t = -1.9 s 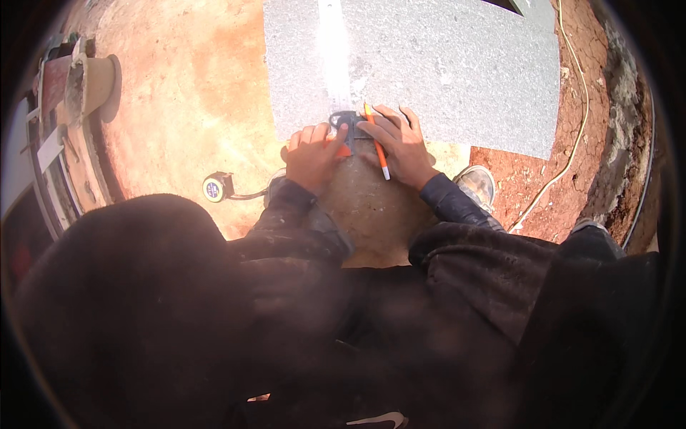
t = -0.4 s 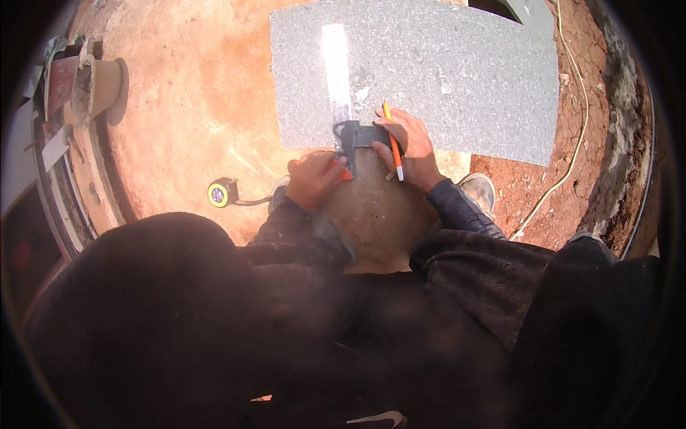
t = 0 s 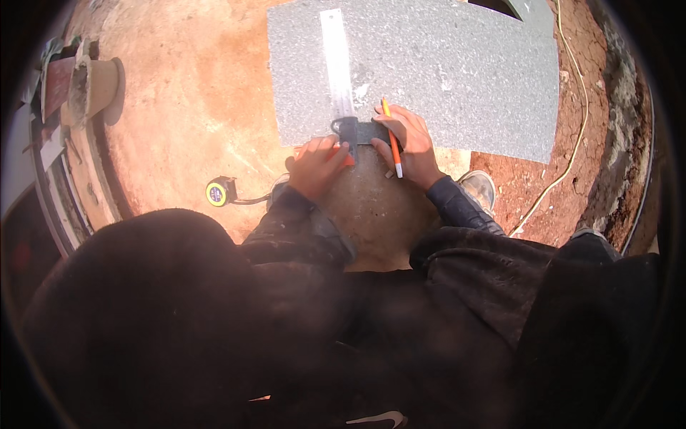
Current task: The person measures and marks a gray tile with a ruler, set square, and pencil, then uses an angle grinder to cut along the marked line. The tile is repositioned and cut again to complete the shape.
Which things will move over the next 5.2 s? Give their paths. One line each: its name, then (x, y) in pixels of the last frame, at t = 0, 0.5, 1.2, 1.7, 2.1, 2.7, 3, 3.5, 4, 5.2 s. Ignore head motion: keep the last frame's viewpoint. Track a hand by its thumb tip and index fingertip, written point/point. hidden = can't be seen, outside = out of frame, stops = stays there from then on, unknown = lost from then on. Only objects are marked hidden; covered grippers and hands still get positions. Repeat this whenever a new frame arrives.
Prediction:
orange pencil: (392, 138) (389, 140) (373, 134) (374, 135) (373, 133) (374, 135) (375, 135) (375, 135) (376, 135) (385, 130)
left hand: (340, 165)/(348, 144) (336, 165)/(343, 145) (339, 160)/(350, 138) (340, 160)/(352, 137) (343, 150)/(351, 127) (344, 144)/(342, 87) stops
right hand: (377, 141)/(380, 120) (375, 143)/(376, 121) (362, 139)/(355, 117) (361, 143)/(355, 118) (360, 146)/(355, 116) (362, 147)/(358, 119) (362, 147)/(357, 119) (361, 148)/(357, 118) (363, 148)/(358, 119) (370, 133)/(366, 111)

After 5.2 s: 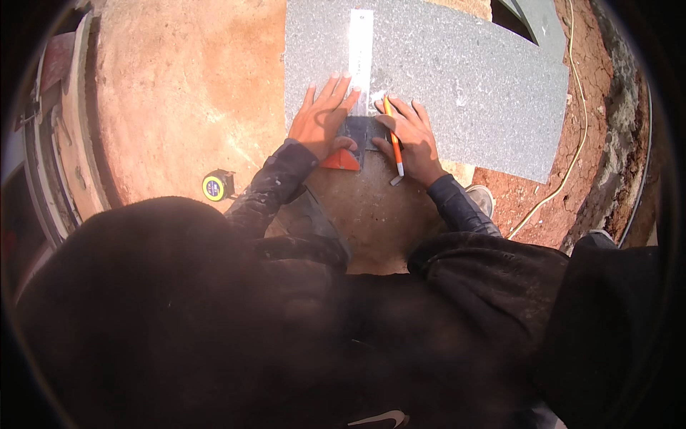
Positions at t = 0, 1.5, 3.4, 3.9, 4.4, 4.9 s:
orange pencil: (394, 137) (425, 28) (408, 65) (401, 115) (395, 169) (365, 180)
right hand: (379, 139)/(378, 116) (402, 30)/(402, 27) (387, 61)/(388, 58) (384, 111)/(384, 105) (379, 165)/(380, 157) (367, 183)/(356, 173)

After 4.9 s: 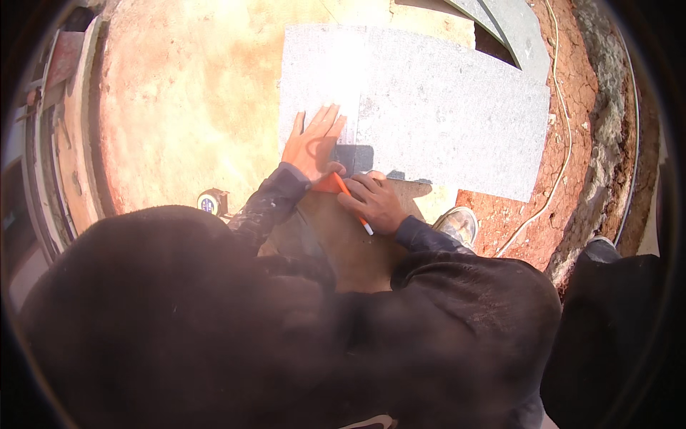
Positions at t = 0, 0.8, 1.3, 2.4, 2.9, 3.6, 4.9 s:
steel set square with orange handle: (346, 120) (336, 134) (290, 40) (348, 64) (343, 74) stops
orange pencil: (353, 203) (397, 178) (419, 35) (392, 61) (378, 63) stops
left hand: (340, 168)/(343, 116) (306, 201)/(307, 172) outside (348, 30)/(344, 1) (340, 39)/(338, 9) (348, 36)/(352, 11) (346, 35)/(347, 11)
right hand: (354, 206)/(344, 196) (384, 172)/(384, 164) (389, 31)/(385, 21) (366, 69)/(381, 48) (356, 74)/(367, 49) (355, 78)/(367, 55) (357, 76)/(361, 54)

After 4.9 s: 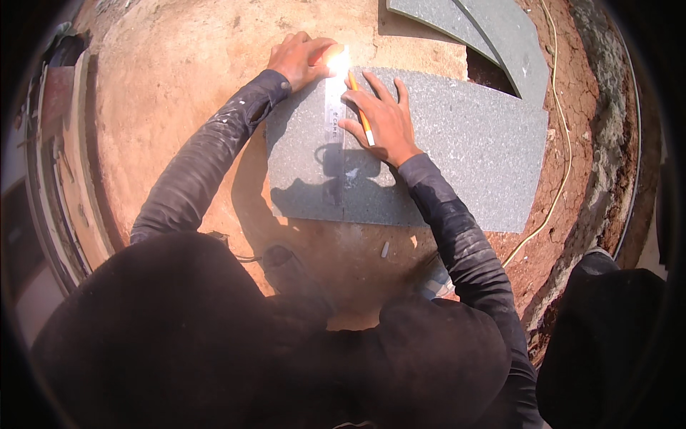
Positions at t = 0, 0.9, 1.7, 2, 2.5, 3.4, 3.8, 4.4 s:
steel set square with orange handle: (334, 113) (340, 111) (345, 111) (345, 110) (345, 110) (342, 99) (223, 154) (275, 213)
orange pencil: (360, 107) (370, 107) (386, 75) (384, 76) (382, 104) (421, 143) (494, 186) (465, 183)
left hand: (332, 71)/(332, 44) (335, 81)/(334, 40) (338, 84)/(335, 40) (338, 84)/(336, 40) (337, 83)/(336, 40) (331, 54)/(327, 38) (233, 83)/(243, 96) (216, 188)/(225, 188)
right hand: (343, 122)/(347, 96) (348, 116)/(355, 92) (368, 74)/(369, 67) (365, 74)/(366, 67) (363, 101)/(364, 95) (403, 132)/(400, 124) (484, 169)/(486, 154) (447, 176)/(448, 160)

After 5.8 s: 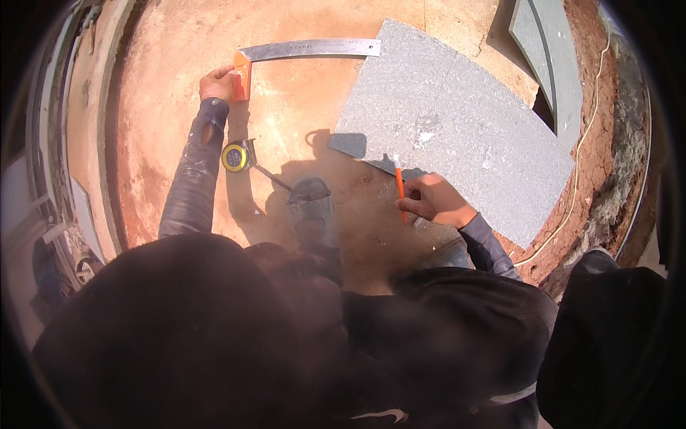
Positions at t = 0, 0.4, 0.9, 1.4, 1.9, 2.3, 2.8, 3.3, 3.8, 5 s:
orange pencil: (401, 190) (362, 208) (361, 214) (360, 220) stops
black and yellow tape measure: (238, 157) (243, 151) (366, 200) (398, 200) (465, 205) (464, 203) (464, 204) (515, 92) (515, 90) (418, 169)
left hand: (232, 70)/(229, 68) (259, 156)/(243, 133) (345, 174)/(349, 181) (341, 168)/(338, 172) (324, 132)/(321, 138) (322, 136)/(318, 135) (324, 130)/(319, 133) (365, 14)/(354, 19) (367, 26)/(358, 28) (383, 155)/(384, 156)
right hand: (403, 205)/(412, 206) (372, 221)/(389, 215) (356, 220)/(355, 178) (393, 217)/(395, 182) (463, 221)/(466, 191) (459, 218)/(464, 187) (460, 217)/(465, 188) (509, 108)/(510, 81) (509, 106)/(511, 80) (394, 185)/(405, 155)

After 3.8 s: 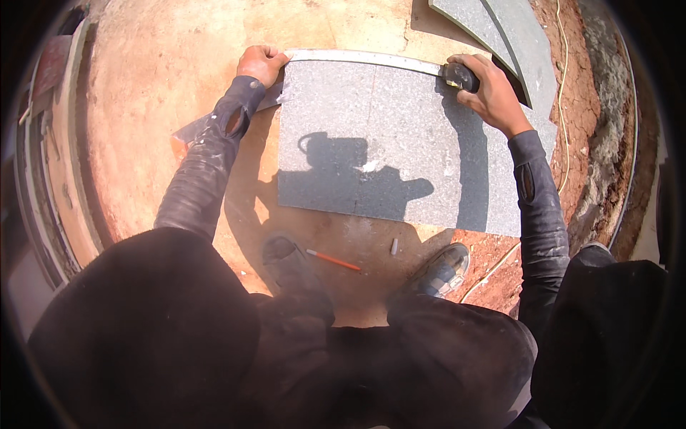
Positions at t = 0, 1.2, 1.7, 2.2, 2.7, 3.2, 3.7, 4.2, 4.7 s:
gray rectangular tile: (414, 145) (414, 145) (418, 135) (415, 133) (404, 148) (420, 203) (400, 420) outside outside
black and yellow tape measure: (460, 76) (354, 220) (249, 201) (243, 209) (243, 209) hidden hidden hidden hidden
left hand: (285, 57)/(278, 61) (328, 204)/(335, 197) (261, 203)/(235, 175) (298, 136)/(272, 135) (262, 113)/(261, 133) (260, 137)/(252, 164) unknown
right hand: (462, 93)/(455, 61) (345, 234)/(348, 199) (528, 182)/(535, 182) (533, 170)/(529, 177) (535, 189)/(526, 201) (561, 245)/(549, 258) outside outside outside

